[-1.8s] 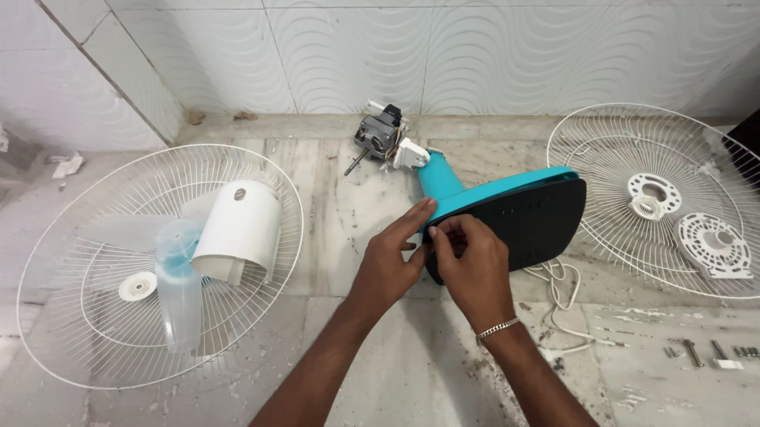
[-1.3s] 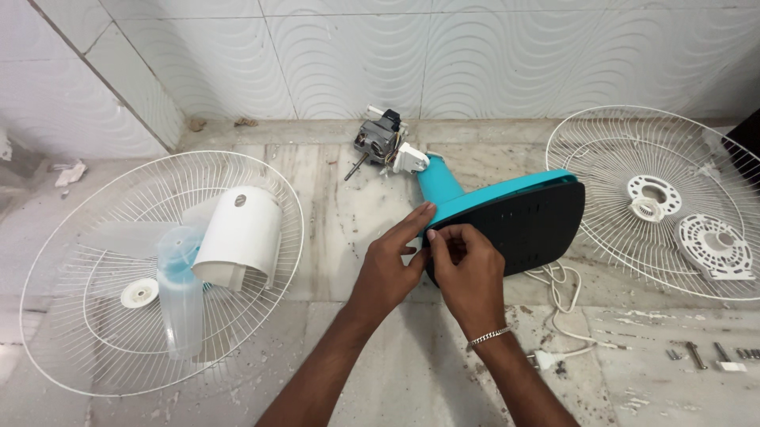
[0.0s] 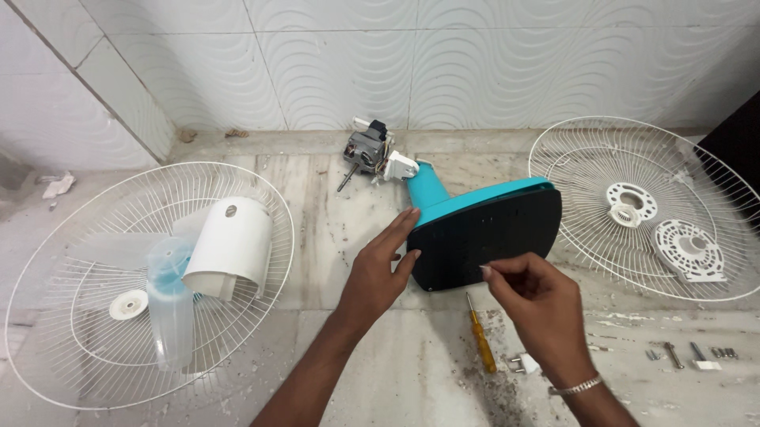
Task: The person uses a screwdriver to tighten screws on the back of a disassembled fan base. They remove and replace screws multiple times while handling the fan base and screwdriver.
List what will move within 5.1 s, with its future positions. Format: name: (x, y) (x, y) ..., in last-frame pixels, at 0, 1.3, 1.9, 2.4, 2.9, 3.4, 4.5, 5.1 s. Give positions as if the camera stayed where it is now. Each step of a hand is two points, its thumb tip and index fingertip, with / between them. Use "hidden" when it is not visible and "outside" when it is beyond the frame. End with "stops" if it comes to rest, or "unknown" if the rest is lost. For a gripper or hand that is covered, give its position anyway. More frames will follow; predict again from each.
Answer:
small silver screw: (481, 267) (648, 260) (690, 354) (661, 360) hidden hidden hidden (657, 361)
right hand: (489, 275)/(490, 273) (639, 271)/(641, 257) (694, 349)/(693, 344) (650, 366)/(650, 362) (641, 361)/(646, 359) (651, 364)/(654, 359) (649, 362)/(654, 360) (656, 359)/(660, 355)

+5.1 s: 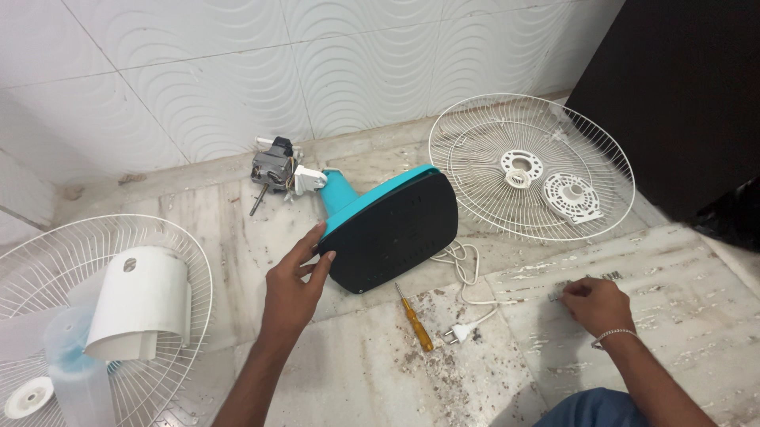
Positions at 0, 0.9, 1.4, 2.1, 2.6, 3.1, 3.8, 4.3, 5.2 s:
yellow-handled screwdriver: (416, 320) (416, 320) (416, 320) (416, 320) (405, 318) (440, 230) (449, 234) (451, 233) (434, 261)
left hand: (332, 254)/(322, 222) (331, 254)/(322, 223) (330, 255)/(320, 223) (325, 252)/(321, 226) (324, 250)/(323, 227) (326, 250)/(323, 226) (330, 258)/(308, 221) (342, 279)/(335, 267) (336, 250)/(308, 213)
right hand: (564, 297)/(567, 293) (567, 295)/(567, 290) (474, 282)/(477, 276) (414, 289)/(413, 281) (408, 329)/(419, 321) (433, 238)/(429, 232) (428, 230)/(456, 190) (430, 232)/(457, 202) (417, 257)/(425, 277)

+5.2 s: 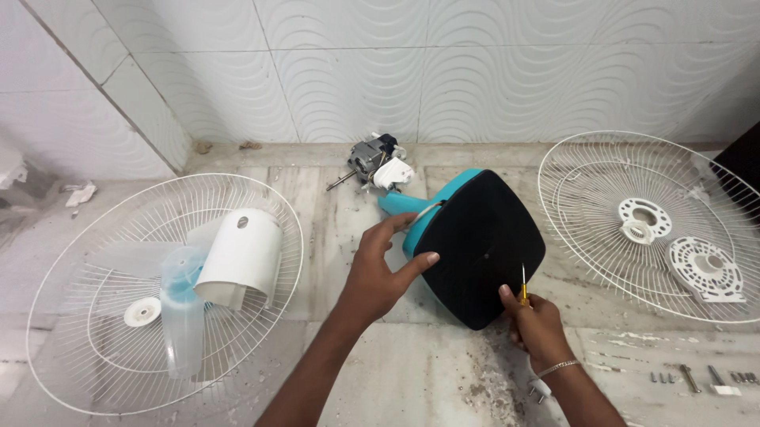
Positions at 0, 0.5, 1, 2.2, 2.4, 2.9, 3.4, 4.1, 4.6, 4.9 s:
teal and black fan base with motor: (475, 244) (462, 247) (462, 250) (466, 258) (469, 259) stops
yellow-handled screwdriver: (524, 295) (505, 305) (532, 301) (488, 259) (485, 269) (461, 274) (457, 274) (450, 268) (454, 262) (457, 260)
right hand: (502, 286)/(505, 310) (482, 295)/(482, 325) (501, 301)/(513, 326) (480, 270)/(482, 244) (475, 274)/(478, 254) (451, 283)/(456, 260) (448, 284)/(450, 257) (435, 278)/(448, 253) (446, 264)/(458, 250) (444, 262)/(457, 246)

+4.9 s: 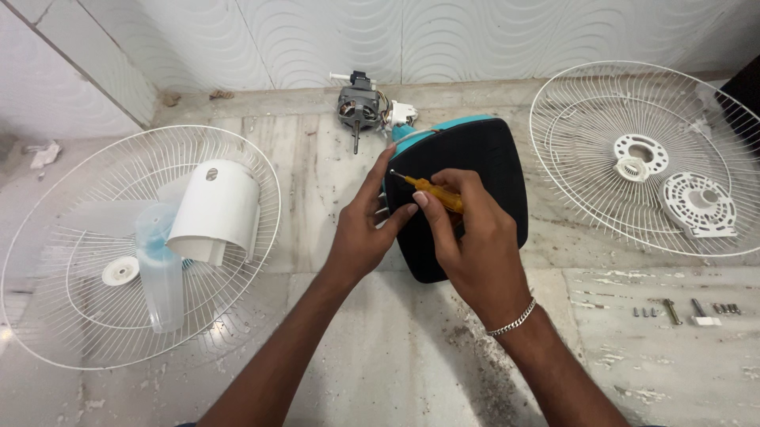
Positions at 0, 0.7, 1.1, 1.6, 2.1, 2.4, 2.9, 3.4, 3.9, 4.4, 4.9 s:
teal and black fan base with motor: (455, 192) (444, 178) (442, 173) (445, 167) (449, 162) stops
yellow-handled screwdriver: (432, 191) (414, 177) (414, 175) (414, 168) (423, 155) (431, 153) (433, 153) (425, 148) (426, 146) (436, 143) (446, 149)
left hand: (415, 209)/(390, 143) (400, 191)/(373, 132) (397, 187)/(366, 131) (399, 198)/(367, 133) (417, 208)/(374, 136) (418, 210)/(376, 137) (418, 210)/(378, 138) (417, 212)/(377, 140) (418, 209)/(376, 141) (420, 207)/(381, 136) (423, 210)/(385, 134)
right hand: (420, 196)/(435, 178) (407, 183)/(416, 165) (407, 180)/(415, 165) (407, 172)/(421, 153) (413, 164)/(433, 145) (426, 158)/(436, 140) (424, 163)/(435, 141) (449, 169)/(427, 139) (443, 166)/(430, 140) (447, 160)/(443, 139) (447, 150)/(461, 137)

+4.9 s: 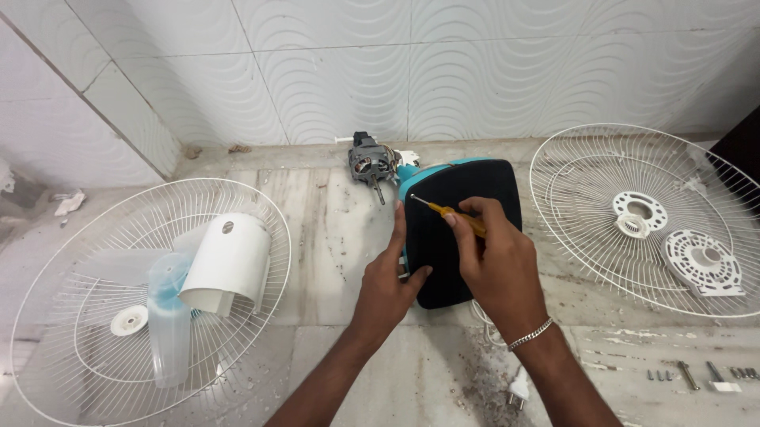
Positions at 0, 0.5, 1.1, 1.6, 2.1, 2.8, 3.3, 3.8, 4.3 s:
yellow-handled screwdriver: (451, 216) (444, 215) (437, 211) (474, 204) (451, 220) (439, 214) (445, 209) (457, 215) (450, 219)
right hand: (452, 218)/(465, 206) (440, 220)/(448, 207) (457, 223)/(439, 205) (471, 201)/(473, 193) (446, 220)/(448, 208) (448, 230)/(441, 207) (450, 221)/(445, 203) (453, 217)/(459, 205) (448, 225)/(454, 210)

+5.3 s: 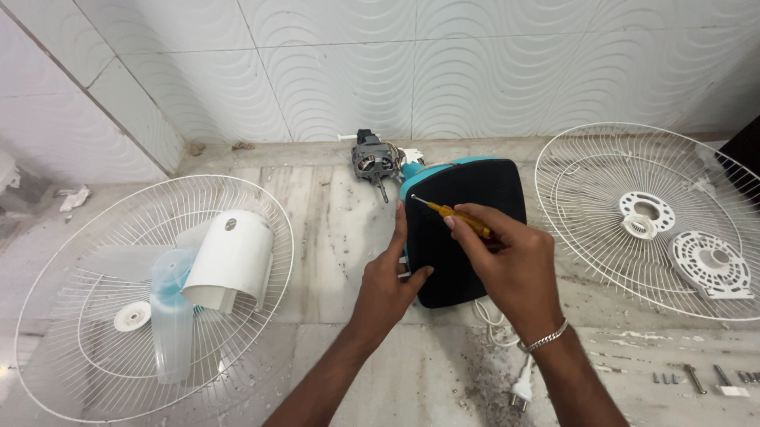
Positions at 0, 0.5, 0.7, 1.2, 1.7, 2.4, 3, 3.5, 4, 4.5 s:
yellow-handled screwdriver: (456, 218) (440, 220) (443, 216) (485, 201) (459, 217) (444, 216) (460, 201) (467, 214) (461, 215) (461, 216)
left hand: (431, 269)/(395, 200) (431, 270)/(397, 201) (432, 270)/(396, 202) (431, 270)/(395, 200) (432, 271)/(396, 201) (431, 271)/(397, 202) (429, 268)/(393, 201) (426, 252)/(395, 190) stops
right hand: (454, 225)/(459, 206) (440, 237)/(445, 214) (464, 237)/(443, 207) (481, 207)/(489, 189) (455, 221)/(461, 205) (447, 231)/(452, 212) (471, 217)/(467, 195) (463, 217)/(469, 204) (460, 216)/(461, 208) (462, 215)/(461, 208)

